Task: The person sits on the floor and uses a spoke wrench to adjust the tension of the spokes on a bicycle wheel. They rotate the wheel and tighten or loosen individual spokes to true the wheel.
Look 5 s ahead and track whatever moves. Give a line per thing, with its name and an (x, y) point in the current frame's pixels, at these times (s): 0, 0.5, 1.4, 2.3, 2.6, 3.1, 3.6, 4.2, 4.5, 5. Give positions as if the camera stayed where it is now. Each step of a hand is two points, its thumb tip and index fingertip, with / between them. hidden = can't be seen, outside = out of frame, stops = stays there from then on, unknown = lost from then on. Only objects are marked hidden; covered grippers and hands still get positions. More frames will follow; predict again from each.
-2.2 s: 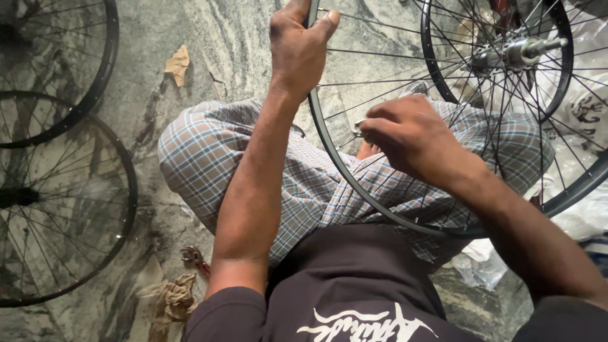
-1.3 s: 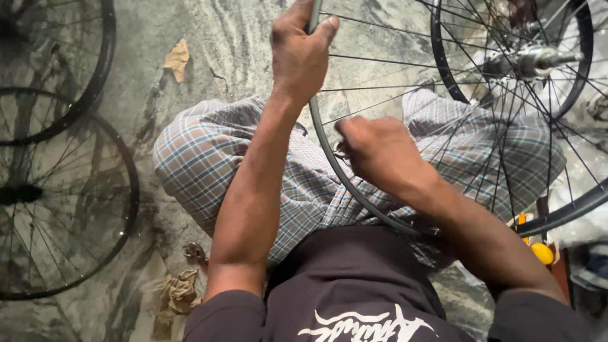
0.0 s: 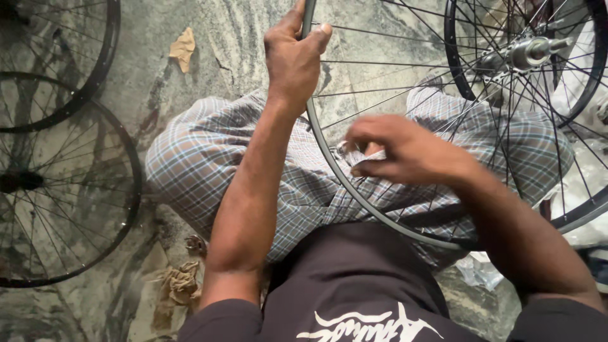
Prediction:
bicycle wheel with silver hub: (513, 58) (509, 64) (512, 56) (517, 57) (517, 58) (523, 58) (525, 62) (518, 58) (505, 88) (507, 75)
small round metal spoke wrench: (349, 152) (345, 155) (343, 149) (345, 151) (344, 150) (347, 152) (353, 153) (364, 114) (346, 172) (358, 174)
left hand: (327, 28)/outside (331, 21)/outside (331, 15)/outside (331, 14)/outside (332, 13)/outside (338, 14)/outside (343, 13)/outside (341, 22)/outside (339, 21)/outside (333, 15)/outside
right hand: (347, 170)/(337, 144) (350, 153)/(345, 136) (356, 162)/(360, 149) (345, 154)/(352, 145) (344, 152)/(350, 144) (354, 155)/(342, 146) (363, 153)/(357, 141) (371, 131)/(376, 125) (359, 176)/(347, 162) (360, 180)/(355, 160)

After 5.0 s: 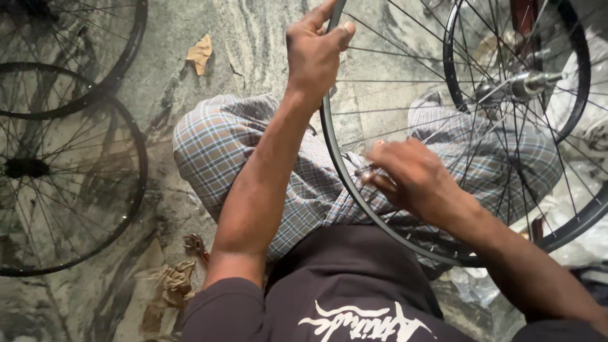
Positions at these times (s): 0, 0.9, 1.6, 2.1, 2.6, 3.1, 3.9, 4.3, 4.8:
bicycle wheel with silver hub: (511, 88) (508, 92) (511, 95) (513, 101) (510, 93) (507, 93) (513, 93) (564, 46) (524, 56)
small round metal spoke wrench: (366, 173) (364, 172) (354, 171) (357, 175) (372, 160) (359, 169) (357, 165) (402, 155) (382, 167)
left hand: (351, 25)/outside (354, 27)/(352, 22) (354, 27)/(344, 31) (355, 27)/(347, 28) (354, 27)/(348, 9) (354, 24)/(348, 23) (356, 23)/(348, 18) (362, 22)/outside (343, 10)/outside
right hand: (367, 179)/(364, 159) (364, 173)/(355, 152) (365, 169)/(356, 154) (355, 177)/(359, 163) (369, 176)/(377, 165) (357, 176)/(368, 168) (360, 171)/(367, 164) (415, 168)/(406, 156) (394, 171)/(390, 164)

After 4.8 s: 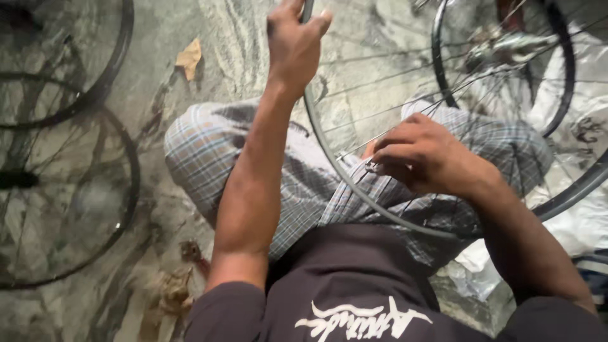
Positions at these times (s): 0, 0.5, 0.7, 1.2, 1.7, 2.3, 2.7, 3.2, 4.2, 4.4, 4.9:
bicycle wheel with silver hub: (499, 51) (494, 61) stops
small round metal spoke wrench: (371, 166) (347, 159) (350, 161) (346, 160) (346, 163) (352, 163) (351, 160) (348, 163) (354, 155) (340, 161) (367, 142)
left hand: (323, 18)/(317, 6) (328, 20)/(325, 21) (330, 19)/(322, 24) (324, 20)/(315, 34) (325, 21)/(321, 25) (328, 23)/(324, 20) (329, 24)/(325, 4) (330, 24)/outside (324, 22)/outside (325, 22)/(321, 0) (326, 19)/(321, 9)
right hand: (384, 170)/(378, 163) (357, 159)/(353, 155) (351, 172)/(349, 162) (349, 161)/(345, 142) (358, 175)/(343, 157) (366, 180)/(357, 163) (366, 181)/(360, 167) (362, 184)/(355, 168) (365, 167)/(363, 154) (349, 168)/(343, 155) (362, 157)/(369, 145)

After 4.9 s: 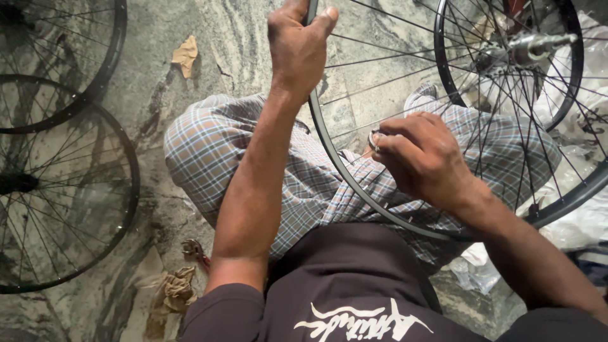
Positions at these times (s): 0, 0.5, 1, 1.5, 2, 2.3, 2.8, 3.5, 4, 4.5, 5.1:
bicycle wheel with silver hub: (510, 53) (505, 52) (507, 53) (510, 51) (512, 55) (514, 55) (516, 50) (519, 54) (522, 60) (521, 56) (557, 43)
small round metal spoke wrench: (374, 141) (354, 154) (354, 155) (347, 158) (354, 160) (353, 158) (377, 150) (372, 177) (384, 181) (343, 146) (368, 160)
left hand: (331, 10)/outside (329, 10)/(326, 12) (329, 9)/(323, 5) (330, 9)/outside (335, 14)/outside (335, 12)/outside (334, 7)/outside (334, 8)/outside (338, 15)/outside (337, 15)/outside (345, 14)/outside
right hand: (369, 156)/(376, 143) (355, 165)/(365, 154) (357, 159)/(365, 152) (357, 170)/(348, 159) (366, 160)/(357, 149) (363, 169)/(347, 146) (387, 166)/(383, 156) (381, 184)/(370, 168) (392, 199)/(386, 186) (352, 152)/(348, 139) (385, 161)/(381, 152)

